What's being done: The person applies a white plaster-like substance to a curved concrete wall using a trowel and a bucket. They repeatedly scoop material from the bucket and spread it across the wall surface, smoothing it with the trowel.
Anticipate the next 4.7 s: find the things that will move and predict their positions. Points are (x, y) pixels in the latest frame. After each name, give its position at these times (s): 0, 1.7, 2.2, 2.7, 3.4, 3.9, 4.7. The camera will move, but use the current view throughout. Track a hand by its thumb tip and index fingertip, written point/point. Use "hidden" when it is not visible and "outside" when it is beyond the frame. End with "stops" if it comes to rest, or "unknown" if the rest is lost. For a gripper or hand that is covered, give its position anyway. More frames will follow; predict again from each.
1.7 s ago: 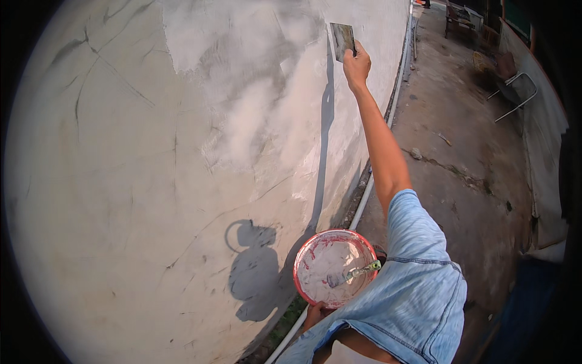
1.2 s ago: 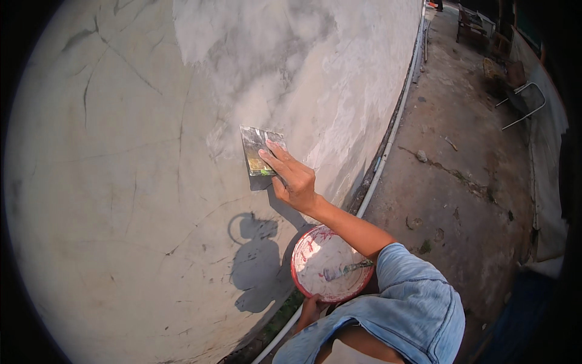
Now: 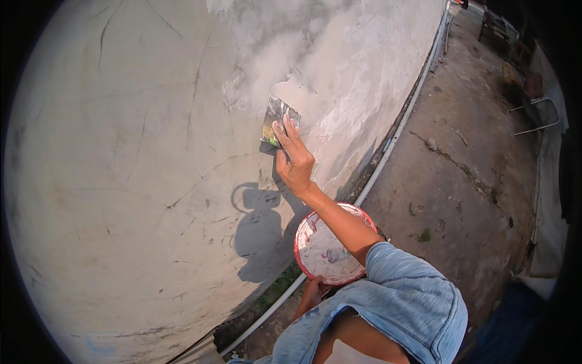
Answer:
flat metal plastering trowel: (280, 123) (336, 105) (246, 167) (330, 122) (350, 150) (281, 156) (292, 158)
red plaster bucket: (336, 244) (333, 246) (332, 245) (330, 245) (334, 239) (327, 262) (342, 239)
left hand: (323, 278)/(326, 271) (322, 280)/(323, 272) (320, 278)/(322, 272) (319, 280)/(322, 272) (322, 273)/(324, 264) (318, 295)/(320, 289) (328, 272)/(331, 267)
right hand: (286, 149)/(277, 124) (338, 118)/(343, 101) (267, 187)/(250, 168) (341, 124)/(333, 113) (346, 159)/(352, 152) (279, 174)/(279, 156) (297, 160)/(294, 149)

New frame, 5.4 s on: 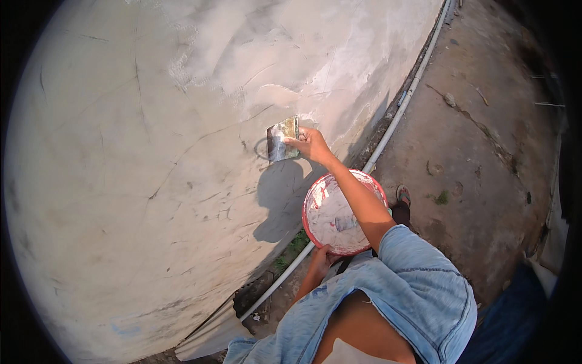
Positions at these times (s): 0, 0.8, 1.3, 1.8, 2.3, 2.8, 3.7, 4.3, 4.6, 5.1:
flat metal plastering trowel: (283, 140) (272, 167) (301, 148) (299, 175) (338, 93) (340, 86) (308, 103) (257, 120) (320, 56) (245, 149)
right hand: (286, 138)/(286, 135) (280, 171)/(280, 163) (297, 158)/(300, 146) (308, 184)/(303, 180) (339, 106)/(339, 87) (342, 94)/(342, 82) (310, 111)/(306, 93) (266, 135)/(240, 114) (320, 69)/(316, 47) (260, 153)/(232, 139)

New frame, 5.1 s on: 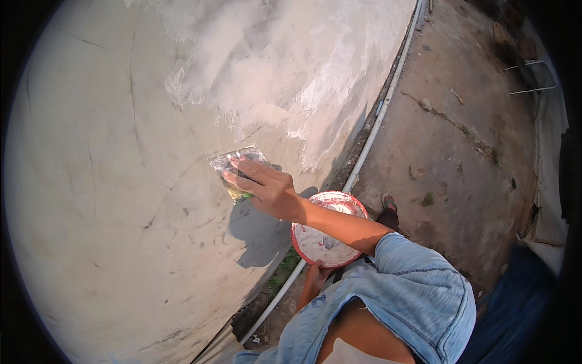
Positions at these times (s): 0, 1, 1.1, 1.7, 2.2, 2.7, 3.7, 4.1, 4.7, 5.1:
flat metal plastering trowel: (241, 173) (291, 104) (270, 139) (272, 139) (341, 186) (356, 200) (341, 203) (336, 209) (356, 217) (354, 215)
red plaster bucket: (331, 229) (331, 230) (333, 228) (337, 226) (336, 220) (348, 205) (357, 208) (350, 211) (358, 213) (363, 211)
left hand: (322, 262)/(324, 255) (322, 263)/(324, 257) (322, 264)/(325, 257) (324, 263)/(327, 256) (326, 253)/(327, 245) (332, 247)/(321, 233) (338, 247)/(331, 238) (334, 250)/(326, 237) (347, 252)/(335, 239) (351, 251)/(337, 238)
right hand: (256, 176)/(228, 163) (290, 123)/(289, 95) (271, 161)/(261, 136) (270, 163)/(266, 136) (347, 181)/(342, 170) (364, 199)/(365, 191) (343, 211)/(350, 203) (339, 212)/(345, 203) (360, 218)/(365, 209) (357, 218)/(361, 210)

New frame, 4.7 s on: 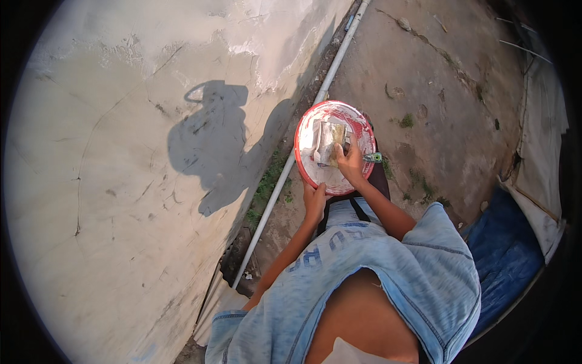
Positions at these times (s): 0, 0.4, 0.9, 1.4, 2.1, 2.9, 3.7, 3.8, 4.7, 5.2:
flat metal plastering trowel: (330, 143) (328, 140) (328, 143) (342, 124) (389, 94) (391, 93) (396, 79) (396, 81) (358, 62) (325, 49)
red plaster bucket: (336, 147) (342, 146) (346, 148) (342, 131) (371, 82) (363, 87) stops
left hand: (324, 184)/(308, 168) (328, 183)/(311, 167) (329, 185)/(311, 169) (326, 169)/(314, 155) (348, 123)/(336, 113) (355, 112)/(343, 115) (385, 193)/(380, 197) (390, 193)/(385, 196) (345, 151)/(340, 147) (324, 127)/(321, 119)
right hand: (336, 143)/(341, 133) (332, 143)/(336, 134) (333, 143)/(336, 137) (350, 125)/(346, 122) (396, 94)/(392, 90) (397, 93)/(394, 92) (402, 81)/(399, 78) (403, 83)/(400, 79) (364, 67)/(361, 61) (327, 55)/(325, 47)

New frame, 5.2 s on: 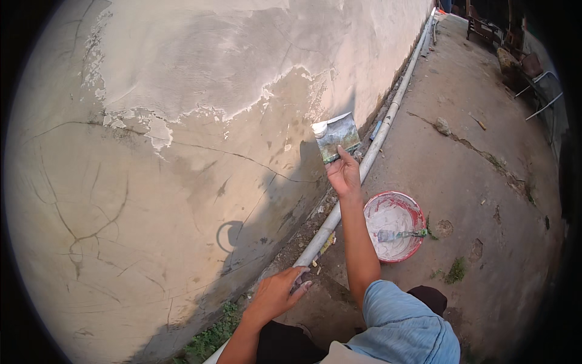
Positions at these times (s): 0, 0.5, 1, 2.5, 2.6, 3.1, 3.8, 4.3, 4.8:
flat metal plastering trowel: (336, 137) (321, 95) (350, 84) (285, 120) (276, 134) (301, 165) (310, 140) (292, 166) (289, 174)
left hand: (308, 287)/(306, 270) (334, 311)/(337, 295) (329, 311)/(328, 295) (333, 325)/(335, 308) (339, 322)/(341, 306) (353, 314)/(350, 298) (324, 311)/(322, 295) stops
right hand: (339, 147)/(337, 134) (329, 103)/(329, 96) (340, 101)/(346, 89) (281, 149)/(289, 116) (271, 164)/(276, 131) (308, 177)/(303, 166) (303, 150)/(313, 138) (285, 185)/(288, 174) (286, 193)/(292, 163)

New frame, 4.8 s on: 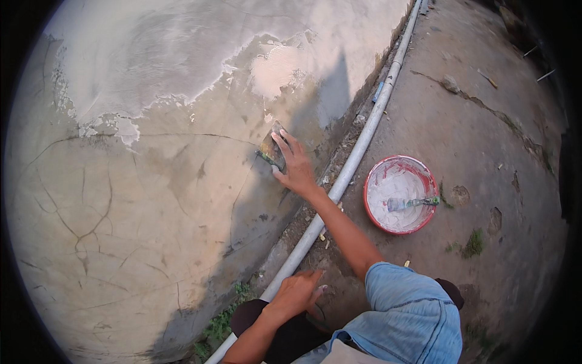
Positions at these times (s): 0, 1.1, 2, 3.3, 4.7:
flat metal plastering trowel: (275, 148) (338, 86) (256, 94) (271, 69) (247, 119)
right hand: (276, 168)/(276, 136) (340, 93)/(342, 87) (271, 107)/(266, 88) (284, 77)/(282, 54) (267, 122)/(261, 100)

